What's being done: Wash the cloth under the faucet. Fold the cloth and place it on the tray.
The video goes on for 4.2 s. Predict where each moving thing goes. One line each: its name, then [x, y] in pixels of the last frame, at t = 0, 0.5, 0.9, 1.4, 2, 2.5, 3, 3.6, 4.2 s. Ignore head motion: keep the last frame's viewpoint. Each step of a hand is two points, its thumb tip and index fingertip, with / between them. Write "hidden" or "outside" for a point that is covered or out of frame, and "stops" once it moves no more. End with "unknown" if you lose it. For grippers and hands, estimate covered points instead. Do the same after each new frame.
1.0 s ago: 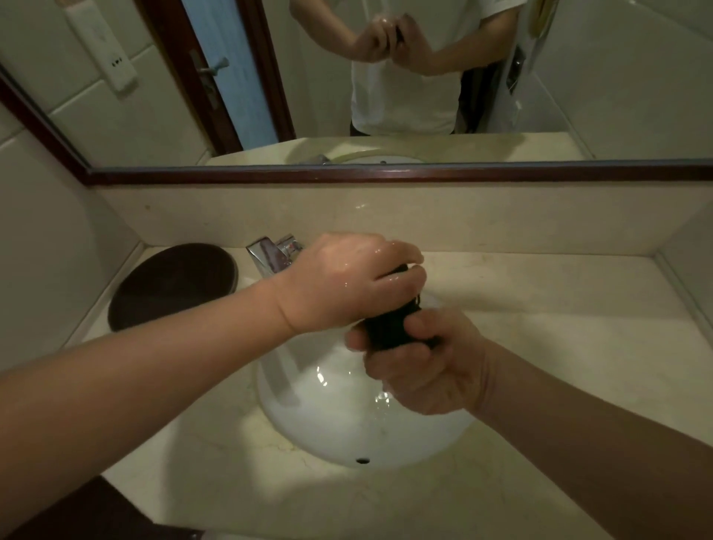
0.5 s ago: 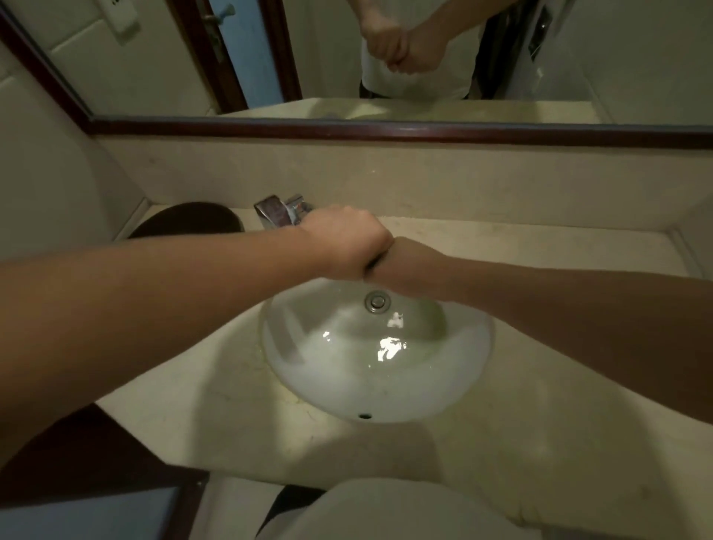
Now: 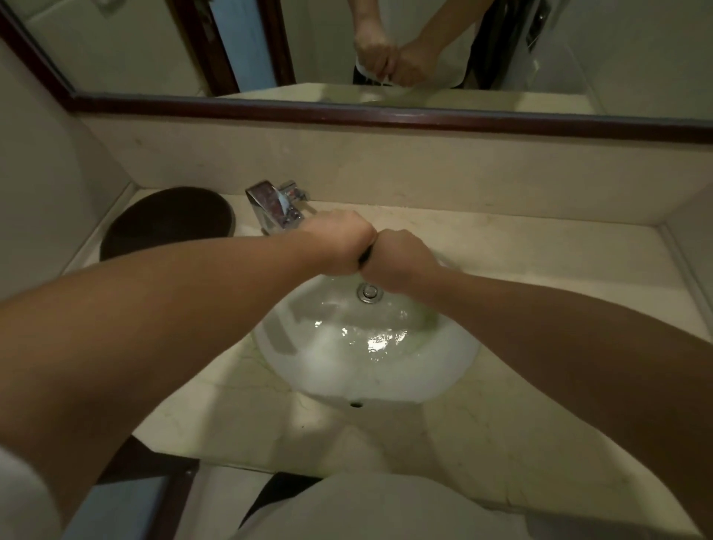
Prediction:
dark green cloth: [365, 255] [363, 258] [345, 247] [251, 262] [198, 263] [219, 255] [283, 262] [295, 268] [276, 239]
left hand: [350, 251]/[356, 250] [357, 292]/[355, 265] [298, 221]/[312, 216] [242, 193]/[251, 201] [132, 210]/[175, 211] [151, 248]/[189, 237] [233, 285]/[266, 267] [202, 212]/[210, 187] [183, 199]/[183, 203]
right hand: [374, 263]/[378, 265] [352, 267]/[371, 275] [390, 231]/[377, 264] [264, 241]/[266, 245] [234, 167]/[205, 192] [236, 205]/[201, 204] [310, 184]/[280, 197] [387, 233]/[389, 221] [364, 212]/[380, 233]

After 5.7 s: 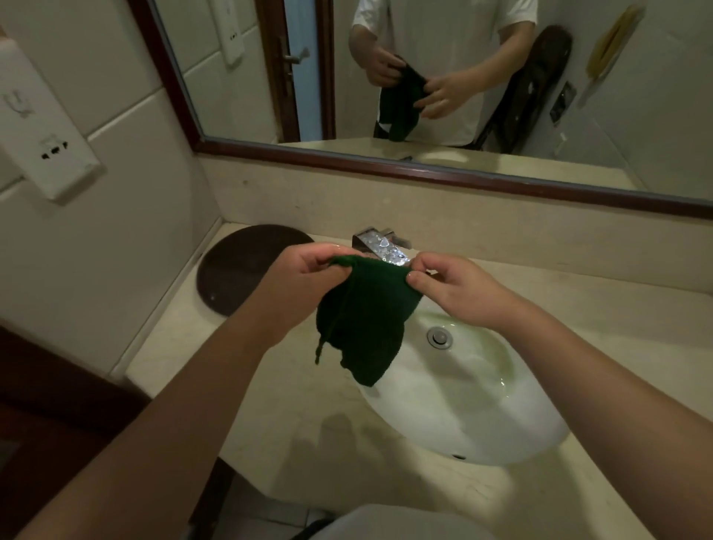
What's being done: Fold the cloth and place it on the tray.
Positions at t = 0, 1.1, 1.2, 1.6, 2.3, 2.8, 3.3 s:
dark green cloth: [365, 314] [290, 293] [288, 356] [298, 383] [298, 362] [282, 280] [277, 279]
left hand: [340, 270]/[362, 261] [260, 337]/[259, 327] [255, 394]/[252, 383] [269, 369]/[268, 367] [272, 365]/[274, 360] [265, 278]/[253, 272] [287, 297]/[281, 279]
right hand: [405, 277]/[417, 288] [327, 316]/[330, 306] [322, 377]/[324, 366] [324, 358]/[325, 365] [322, 355]/[320, 345] [292, 243]/[302, 243] [298, 291]/[287, 270]

